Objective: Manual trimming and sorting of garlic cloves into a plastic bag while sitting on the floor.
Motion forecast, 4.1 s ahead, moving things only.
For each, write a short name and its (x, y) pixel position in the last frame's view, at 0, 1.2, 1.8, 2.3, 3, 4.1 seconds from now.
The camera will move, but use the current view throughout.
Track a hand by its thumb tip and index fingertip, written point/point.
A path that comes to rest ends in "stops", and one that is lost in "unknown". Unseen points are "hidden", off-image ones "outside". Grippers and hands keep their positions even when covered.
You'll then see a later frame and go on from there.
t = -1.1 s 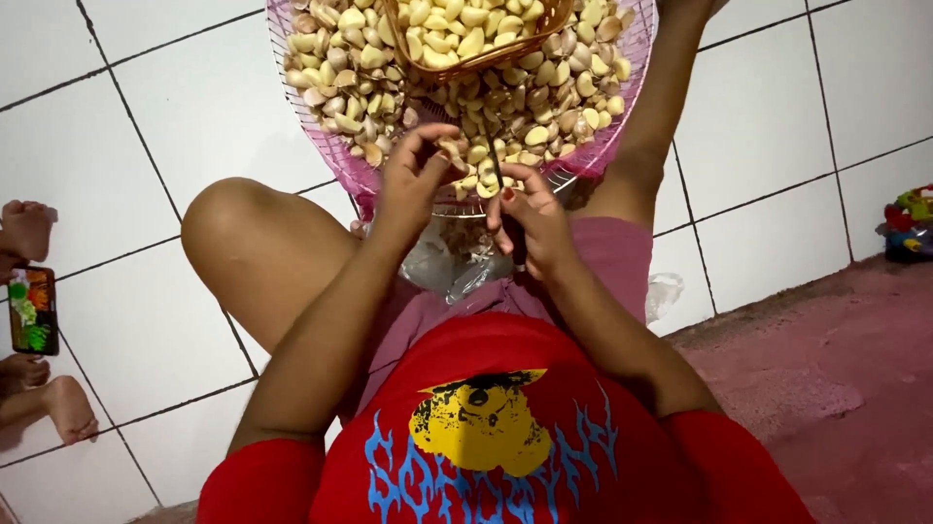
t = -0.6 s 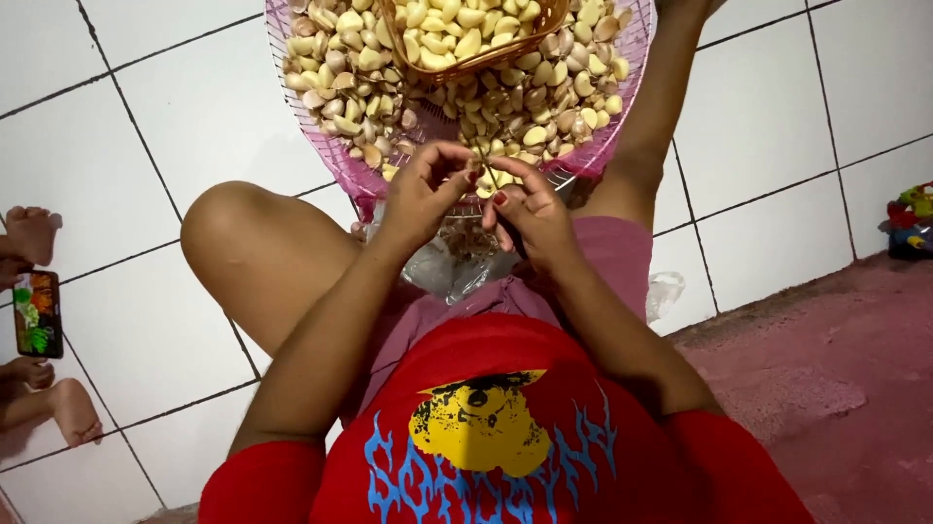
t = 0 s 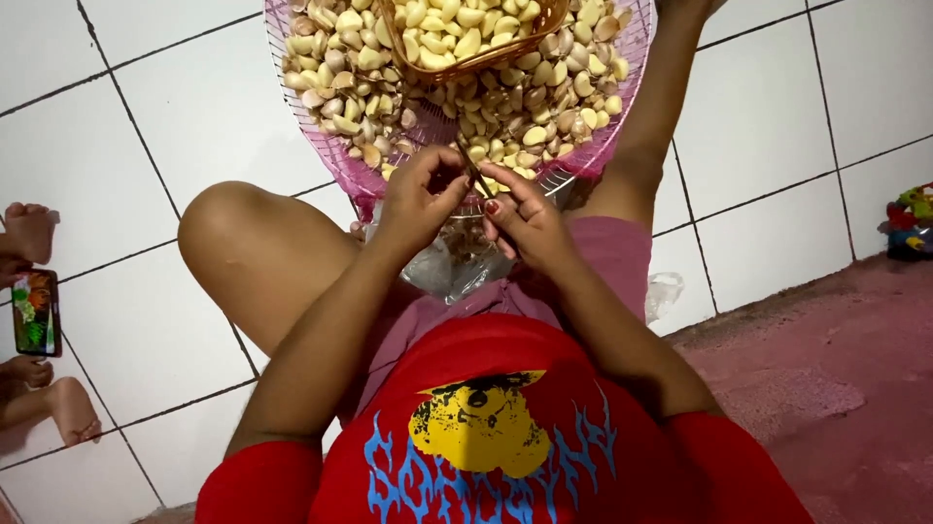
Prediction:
small black-handled knife: (485, 189) (508, 189) (482, 189) (515, 182) (496, 194) (475, 249)
garlic clove: (465, 170) (454, 153) (459, 157) (463, 160) (468, 161) (409, 91)
left hand: (468, 180)/(461, 170) (455, 161)/(457, 137) (473, 188)/(461, 180) (458, 170)/(458, 144) (456, 165)/(460, 149) (410, 100)/(406, 85)
right hand: (495, 203)/(486, 163) (518, 189)/(513, 160) (485, 211)/(481, 176) (524, 192)/(516, 162) (505, 206)/(499, 159) (501, 260)/(475, 237)

